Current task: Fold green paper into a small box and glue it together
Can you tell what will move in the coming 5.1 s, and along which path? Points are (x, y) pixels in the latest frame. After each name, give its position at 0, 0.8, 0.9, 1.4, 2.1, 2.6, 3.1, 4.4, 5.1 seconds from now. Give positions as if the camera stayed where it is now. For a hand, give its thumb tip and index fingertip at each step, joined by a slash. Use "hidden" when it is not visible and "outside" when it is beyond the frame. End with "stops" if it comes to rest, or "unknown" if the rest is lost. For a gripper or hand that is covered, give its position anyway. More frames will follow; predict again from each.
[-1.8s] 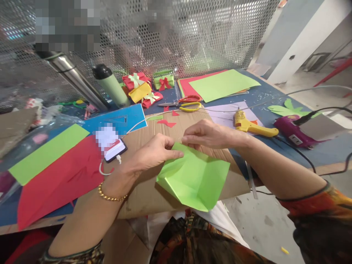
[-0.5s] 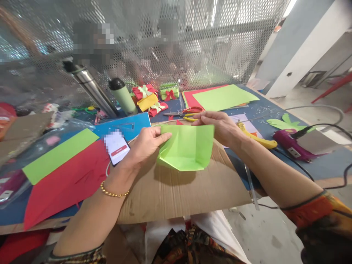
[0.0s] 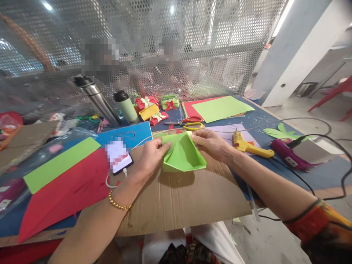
green folded paper box: (184, 153) (185, 157) (185, 157) (185, 156) (184, 159) (182, 167) (180, 170) stops
left hand: (176, 144)/(168, 150) (178, 147)/(169, 155) (178, 147)/(168, 155) (178, 146)/(169, 155) (178, 147)/(171, 154) (177, 152)/(172, 159) unknown
right hand: (187, 136)/(193, 145) (189, 141)/(183, 138) (188, 143)/(184, 144) (182, 147)/(188, 134) (185, 149)/(191, 146) (186, 152)/(188, 156) stops

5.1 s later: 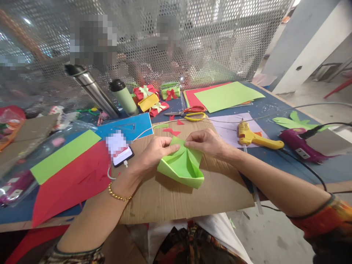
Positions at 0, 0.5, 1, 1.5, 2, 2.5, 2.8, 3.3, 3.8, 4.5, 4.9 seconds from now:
left hand: (186, 148)/(180, 151) (188, 153)/(180, 153) (187, 149)/(179, 151) (182, 146)/(176, 150) (178, 146)/(177, 150) (176, 147)/(178, 148) (175, 148)/(178, 147) (184, 142)/(176, 149) (184, 141)/(176, 148) stops
right hand: (184, 144)/(188, 150) (181, 145)/(191, 151) (181, 143)/(186, 149) (182, 143)/(179, 141) (181, 142)/(177, 141) (181, 144)/(177, 143) (181, 144)/(178, 145) (181, 144)/(177, 144) (180, 141)/(180, 143) (180, 139)/(185, 148) (181, 134)/(189, 149)

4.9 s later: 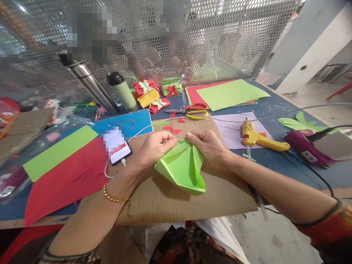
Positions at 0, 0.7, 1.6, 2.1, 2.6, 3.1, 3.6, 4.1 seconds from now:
green folded paper box: (181, 166) (183, 167) (184, 169) (184, 170) (185, 171) (185, 170) (187, 172) (188, 173)
left hand: (183, 140)/(177, 145) (184, 136)/(178, 145) (188, 143)/(178, 148) (187, 142)/(178, 150) (185, 144)/(177, 150) (183, 143)/(177, 150) (184, 137)/(176, 149) (183, 145)/(174, 152)
right hand: (183, 133)/(191, 148) (183, 139)/(187, 148) (182, 138)/(195, 149) (180, 138)/(195, 149) (181, 140)/(192, 151) (183, 134)/(191, 150) (181, 141)/(189, 151) (181, 142)/(189, 151)

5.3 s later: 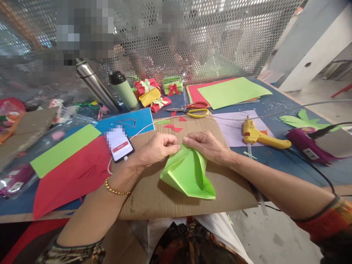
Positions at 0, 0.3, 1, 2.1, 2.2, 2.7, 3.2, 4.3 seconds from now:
green folded paper box: (188, 172) (186, 169) (190, 162) (189, 150) (189, 150) (191, 155) (190, 155) (187, 159)
left hand: (184, 150)/(172, 153) (181, 146)/(171, 151) (187, 146)/(177, 152) (183, 139)/(181, 146) (184, 139)/(181, 147) (183, 143)/(183, 146) (183, 142)/(184, 144) (186, 136)/(183, 144)
right hand: (181, 139)/(194, 149) (184, 130)/(189, 148) (199, 112)/(189, 136) (187, 130)/(195, 131) (188, 130)/(197, 130) (188, 132)/(192, 135) (189, 132)/(192, 135) (188, 135)/(191, 136)

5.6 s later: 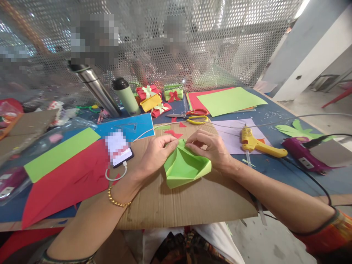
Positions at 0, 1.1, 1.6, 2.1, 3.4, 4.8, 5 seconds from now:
green folded paper box: (186, 164) (185, 170) (184, 170) (185, 172) (187, 170) (186, 170) (188, 173)
left hand: (181, 141)/(180, 149) (182, 145)/(181, 154) (183, 147)/(182, 155) (182, 148)/(189, 143) (177, 147)/(188, 145) (183, 148)/(187, 136) (186, 149)/(188, 150)
right hand: (187, 144)/(187, 148) (186, 153)/(191, 150) (186, 154)/(191, 151) (186, 154)/(189, 149) (189, 146)/(194, 153) (189, 148)/(195, 153) (189, 149)/(194, 153)

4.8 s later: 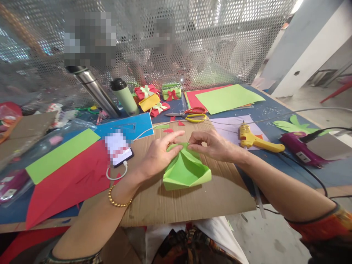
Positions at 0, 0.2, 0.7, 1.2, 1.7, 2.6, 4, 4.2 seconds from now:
green folded paper box: (185, 168) (188, 170) (186, 175) (180, 174) (179, 177) (181, 180) (179, 172) (180, 172)
left hand: (182, 146)/(186, 134) (185, 147)/(187, 148) (187, 148)/(185, 153) (185, 145)/(183, 151) (188, 150)/(186, 155) (188, 151)/(186, 152) (183, 141)/(183, 141) (183, 141)/(184, 138)
right hand: (189, 146)/(194, 150) (189, 147)/(193, 151) (186, 150)/(194, 155) (186, 149)/(196, 154) (185, 150)/(204, 153) (185, 155)/(197, 157) (183, 153)/(196, 155) (181, 153)/(194, 156)

